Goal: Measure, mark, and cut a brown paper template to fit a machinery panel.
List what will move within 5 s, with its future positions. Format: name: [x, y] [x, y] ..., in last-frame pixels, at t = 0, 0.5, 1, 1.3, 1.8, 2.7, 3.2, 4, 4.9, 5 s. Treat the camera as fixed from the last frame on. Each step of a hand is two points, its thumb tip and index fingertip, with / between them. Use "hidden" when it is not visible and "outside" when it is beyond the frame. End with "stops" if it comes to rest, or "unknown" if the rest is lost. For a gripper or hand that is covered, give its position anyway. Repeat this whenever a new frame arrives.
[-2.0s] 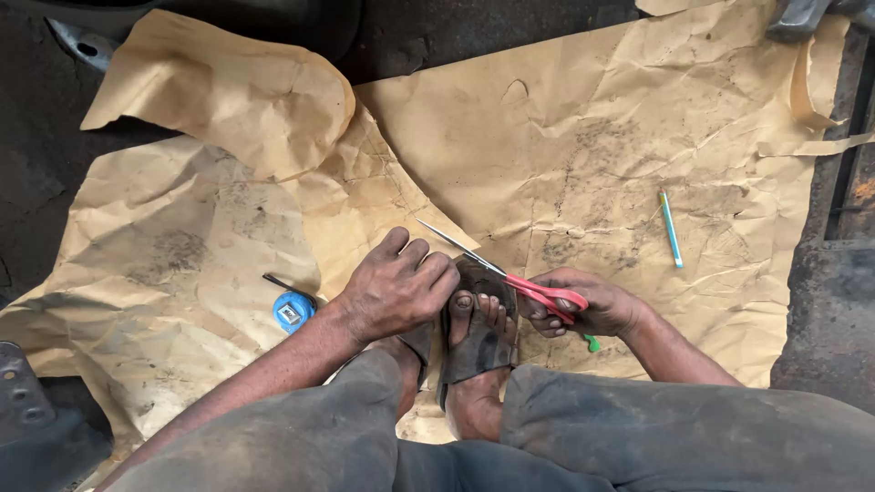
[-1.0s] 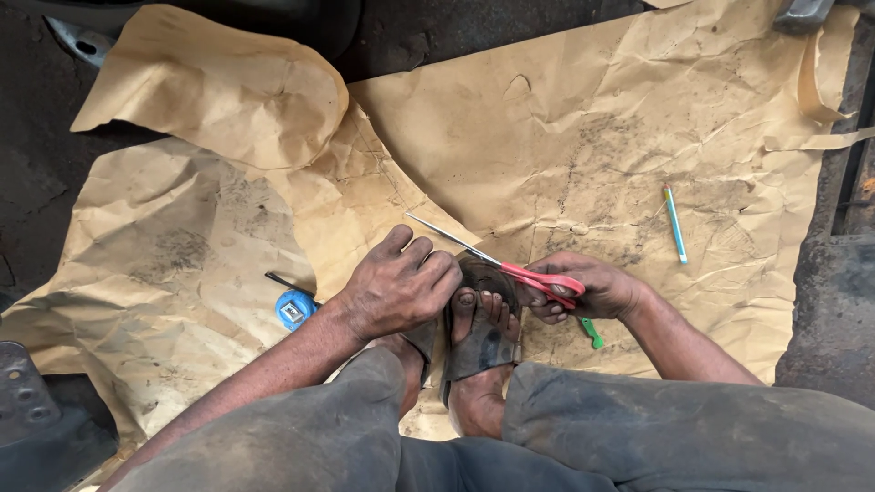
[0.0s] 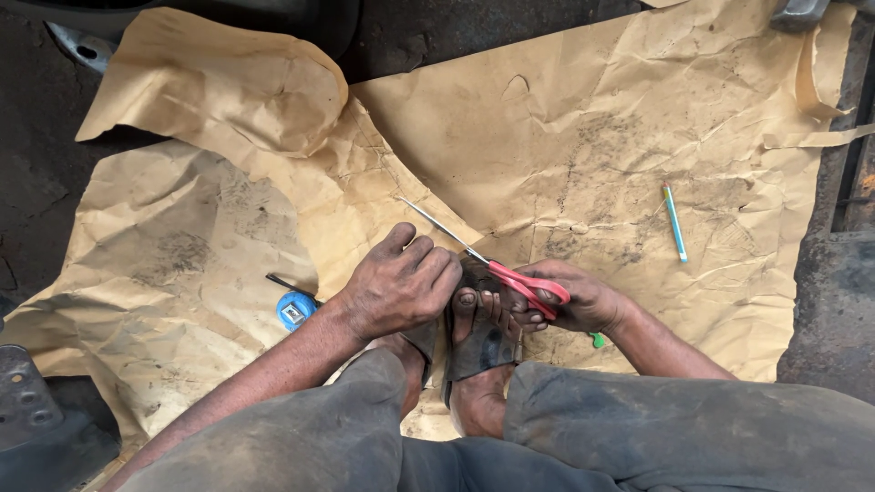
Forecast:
red-handled scissors: [487, 262] [486, 260] [482, 255] [477, 252] [479, 243] [484, 234] [476, 226] [473, 218] [467, 208] [466, 207]
brown paper template: [314, 164] [315, 165] [319, 162] [325, 156] [331, 153] [342, 147] [339, 146] stops
left hand: [443, 283]/[440, 272] [446, 285]/[446, 267] [448, 280]/[450, 262] [450, 272]/[454, 251] [446, 261]/[433, 246] [441, 267]/[444, 250] [444, 261]/[444, 250] [450, 266]/[447, 257] stops
right hand: [548, 286]/[515, 306] [550, 284]/[522, 304] [542, 282]/[512, 300] [536, 290]/[502, 297] [541, 278]/[504, 286] [548, 269]/[519, 286] [536, 266]/[499, 274] [530, 255]/[497, 267] [520, 251]/[494, 263] [522, 250]/[497, 264]

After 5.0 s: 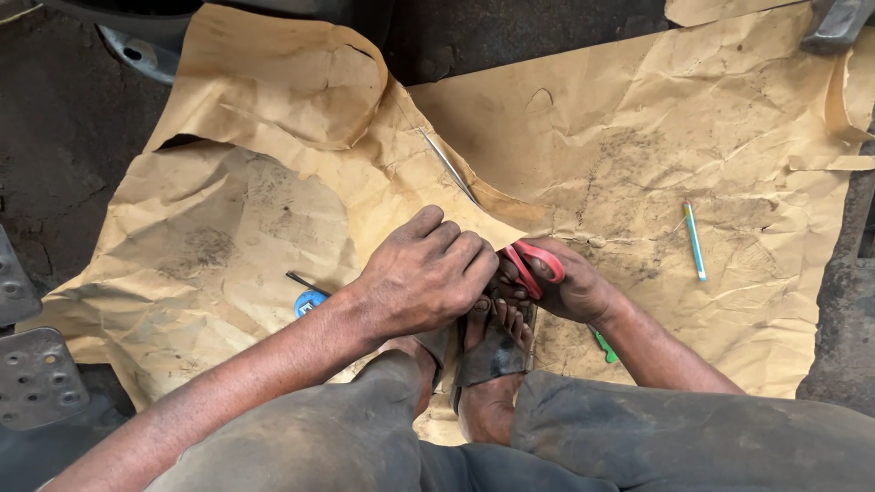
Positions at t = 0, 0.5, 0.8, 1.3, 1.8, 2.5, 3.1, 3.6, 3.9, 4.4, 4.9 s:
red-handled scissors: [487, 216] [484, 212] [481, 209] [479, 205] [480, 208] [495, 218] [497, 230] [497, 216] [497, 201] [498, 198] [503, 202]
brown paper template: [361, 150] [358, 150] [356, 149] [354, 154] [350, 160] [379, 152] stops
left hand: [469, 279]/[471, 260] [470, 279]/[471, 264] [472, 277]/[470, 266] [473, 281]/[473, 263] [477, 293]/[478, 274] [361, 131]/[348, 93] [331, 142]/[322, 152] [389, 215]/[397, 205] [408, 223]/[397, 204] [412, 226]/[400, 205] [418, 233]/[406, 206]
right hand: [542, 260]/[516, 274] [530, 255]/[513, 266] [528, 250]/[514, 259] [531, 244]/[501, 246] [526, 248]/[494, 238] [538, 251]/[511, 260] [551, 253]/[511, 262] [567, 254]/[525, 265] [554, 267]/[509, 247] [558, 270]/[511, 235] [584, 260]/[519, 236]

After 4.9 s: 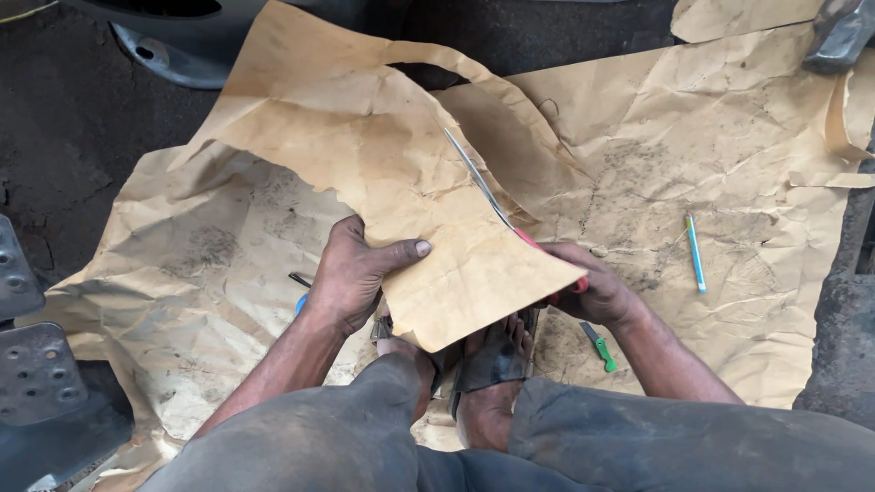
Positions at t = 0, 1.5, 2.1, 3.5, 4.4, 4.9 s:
red-handled scissors: [505, 219] [497, 201] [496, 201] [491, 203] stops
brown paper template: [390, 171] [384, 169] [380, 172] [374, 166] stops
left hand: [422, 244]/[410, 219] [404, 216]/[408, 210] [407, 222]/[408, 211] [413, 213]/[402, 197] [411, 217]/[399, 190] [415, 221]/[400, 190]
right hand: [583, 276]/[518, 253] [574, 277]/[515, 235] [565, 274]/[519, 254] [544, 268]/[505, 255] [545, 270]/[500, 254] [546, 273]/[511, 252]

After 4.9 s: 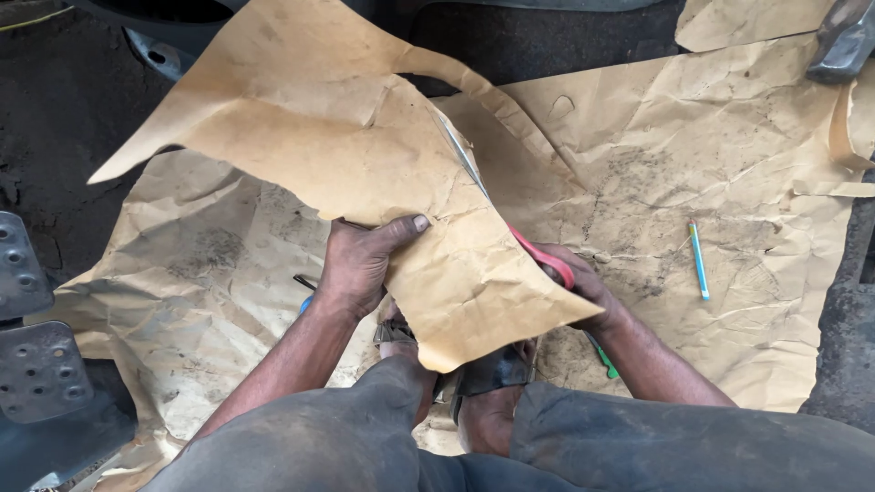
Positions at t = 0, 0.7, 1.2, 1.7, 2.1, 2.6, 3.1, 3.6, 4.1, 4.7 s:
red-handled scissors: [496, 208] [491, 201] [487, 193] [485, 188] [486, 188] [484, 187] [480, 186] [488, 185] [483, 184] [481, 179]
brown paper template: [379, 164] [378, 169] [376, 169] [381, 170] [382, 172] [381, 175] [380, 180] [385, 186] [389, 187] [392, 191]
left hand: [421, 222]/[406, 191] [421, 228]/[410, 197] [420, 228]/[416, 214] [422, 232]/[415, 216] [423, 235]/[415, 216] [425, 241]/[422, 230] [425, 242]/[422, 232] [425, 247]/[425, 240] [431, 248]/[428, 234] [434, 253]/[431, 234]
right hand: [552, 275]/[516, 253] [544, 266]/[512, 244] [541, 253]/[496, 241] [543, 248]/[496, 234] [542, 242]/[494, 224] [537, 233]/[491, 219] [537, 230]/[487, 217] [551, 232]/[519, 241] [532, 229]/[489, 210] [529, 222]/[488, 209]

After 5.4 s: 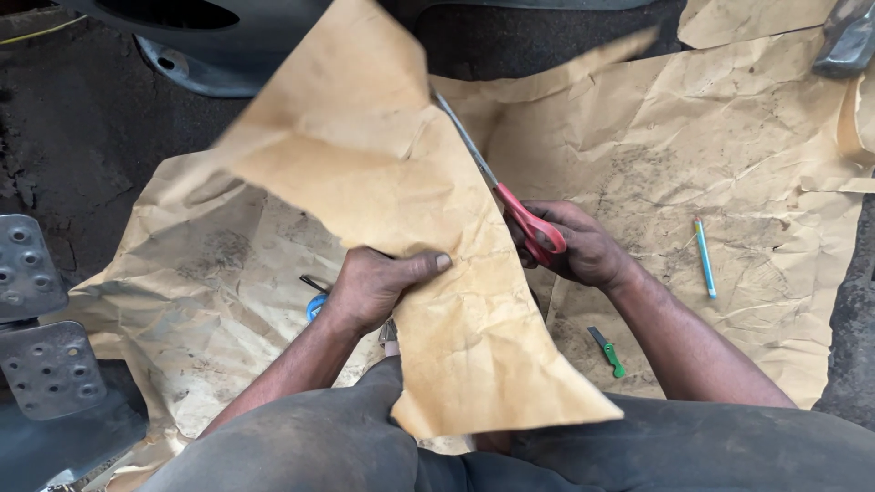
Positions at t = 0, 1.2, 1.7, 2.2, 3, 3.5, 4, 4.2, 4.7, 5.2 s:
red-handled scissors: [495, 183] [667, 333] stops
brown paper template: [403, 197] [447, 190] [412, 202] [381, 212] [532, 125] [529, 101] stops
left hand: [442, 264]/[439, 251] [349, 120]/[346, 129] unknown
right hand: [547, 227]/[503, 224] [650, 264]/[649, 255] [549, 242]/[563, 221] [702, 282]/[779, 180] [700, 148]/[695, 159] [630, 136]/[685, 54] [601, 152]/[623, 71] [603, 148]/[618, 68] [589, 165]/[616, 67] [591, 159]/[613, 72]

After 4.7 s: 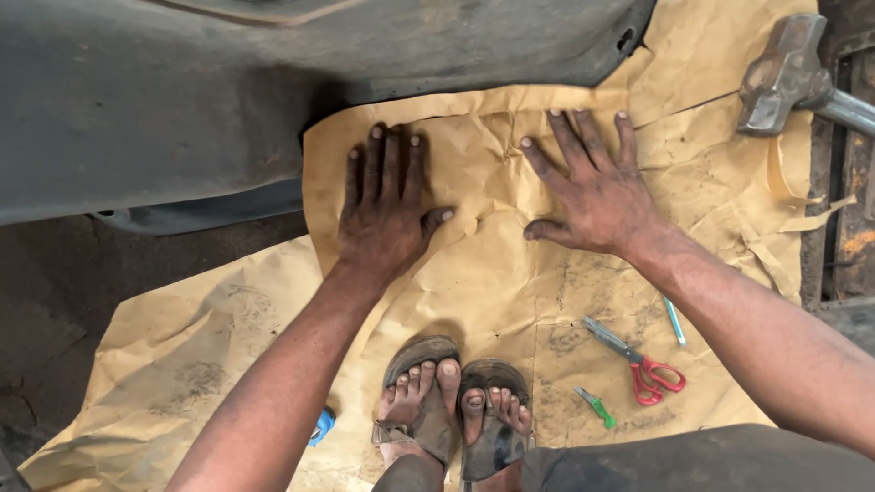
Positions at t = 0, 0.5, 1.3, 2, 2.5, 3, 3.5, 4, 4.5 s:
brown paper template: [458, 191] [457, 186] [453, 189] [449, 192] [442, 201] [458, 197] [456, 194] [454, 192] [443, 190]
left hand: [457, 211]/[417, 137] [454, 247]/[435, 156] [463, 236]/[422, 157] [462, 235]/[435, 153] [472, 231]/[434, 152] [477, 239]/[447, 149] [477, 241]/[448, 152] [475, 237]/[446, 151] [443, 188]/[440, 155]
right hand: [525, 230]/[529, 140] [525, 225]/[528, 143] [540, 213]/[536, 142] [552, 200]/[553, 138] [545, 184]/[514, 143] [525, 212]/[514, 147] [549, 213]/[546, 138] [562, 206]/[564, 134] [568, 204]/[562, 138]

